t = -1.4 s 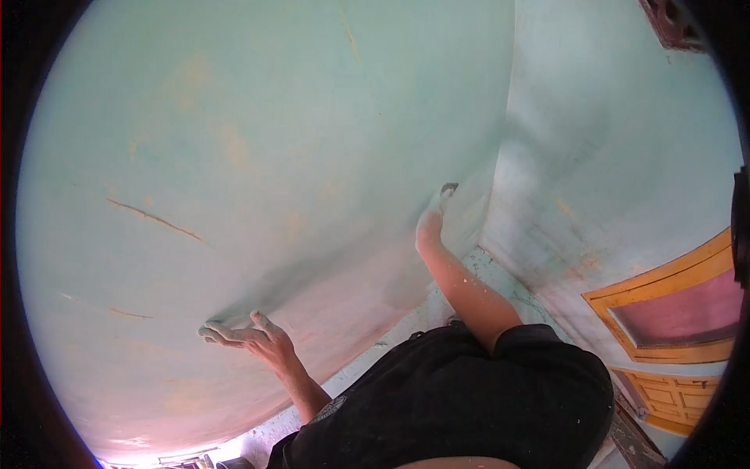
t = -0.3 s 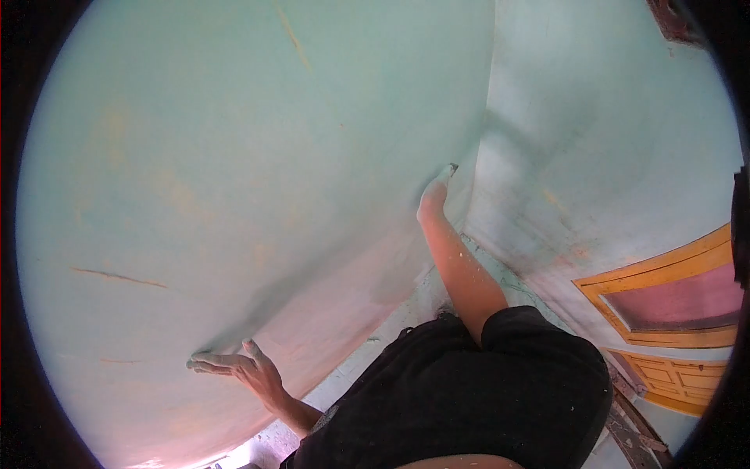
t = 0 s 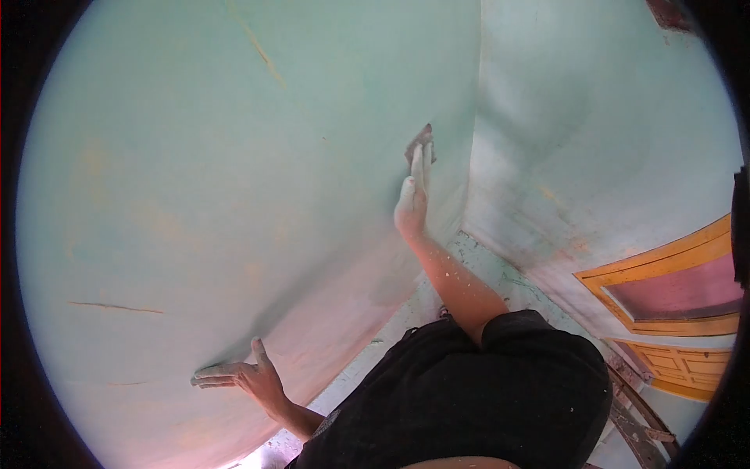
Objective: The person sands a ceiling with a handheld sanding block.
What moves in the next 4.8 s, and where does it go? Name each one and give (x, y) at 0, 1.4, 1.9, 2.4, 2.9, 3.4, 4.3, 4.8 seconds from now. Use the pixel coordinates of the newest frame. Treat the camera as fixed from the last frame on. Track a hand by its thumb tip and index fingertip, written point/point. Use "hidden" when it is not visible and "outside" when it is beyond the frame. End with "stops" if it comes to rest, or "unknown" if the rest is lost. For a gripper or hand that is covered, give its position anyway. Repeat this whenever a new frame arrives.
gray folded sandpaper: (421, 145) (451, 163) (450, 164) (454, 143) (461, 145) (457, 106) (439, 137) (431, 157)
left hand: (251, 339)/(199, 371) (253, 336)/(199, 372) (251, 337)/(198, 374) (254, 335)/(228, 351) (256, 341)/(239, 356) (255, 338)/(228, 353) (257, 333)/(214, 355) (249, 336)/(223, 355)
right hand: (416, 173)/(430, 147) (452, 153)/(446, 145) (452, 146)/(454, 129) (443, 137)/(449, 114) (459, 142)/(452, 137) (451, 144)/(448, 138) (426, 162)/(440, 139) (419, 173)/(434, 154)

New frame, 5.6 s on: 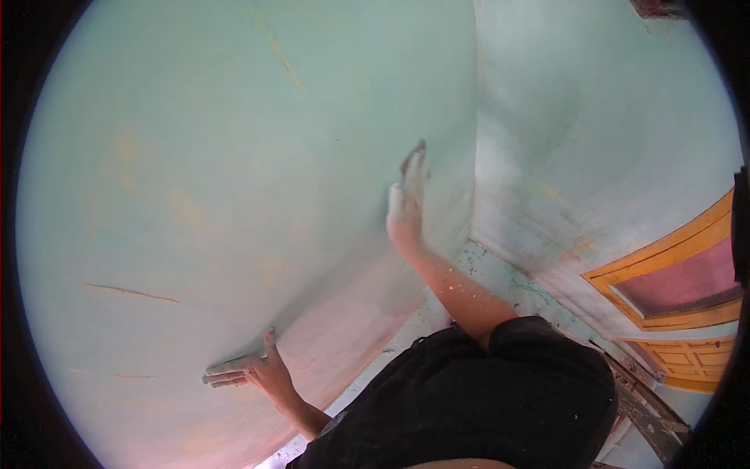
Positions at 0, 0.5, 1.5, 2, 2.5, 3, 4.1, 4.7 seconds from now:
gray folded sandpaper: (415, 161) (391, 161) (370, 169) (360, 171) (368, 178) (390, 178) (404, 176) (405, 157)
left hand: (267, 331)/(240, 347) (268, 331)/(210, 367) (271, 328)/(212, 368) (274, 328)/(212, 367) (273, 326)/(212, 365) (272, 326)/(211, 367) (274, 330)/(215, 362) (281, 331)/(224, 352)
right hand: (394, 185)/(416, 155) (372, 199)/(399, 160) (359, 209)/(384, 168) (357, 215)/(378, 171) (344, 224)/(374, 180) (351, 223)/(387, 183) (374, 198)/(403, 181) (392, 176)/(419, 149)

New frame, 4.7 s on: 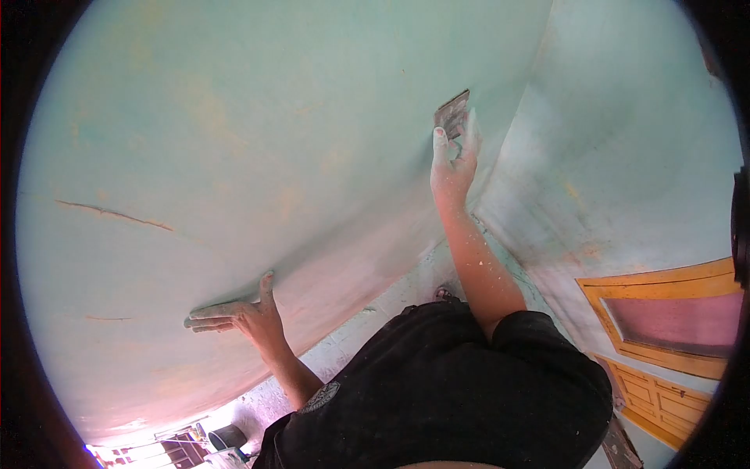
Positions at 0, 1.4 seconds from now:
gray folded sandpaper: (452, 115) (377, 271)
left hand: (278, 277)/(211, 294) (262, 325)/(213, 311)
right hand: (436, 131)/(468, 110) (386, 234)/(342, 244)

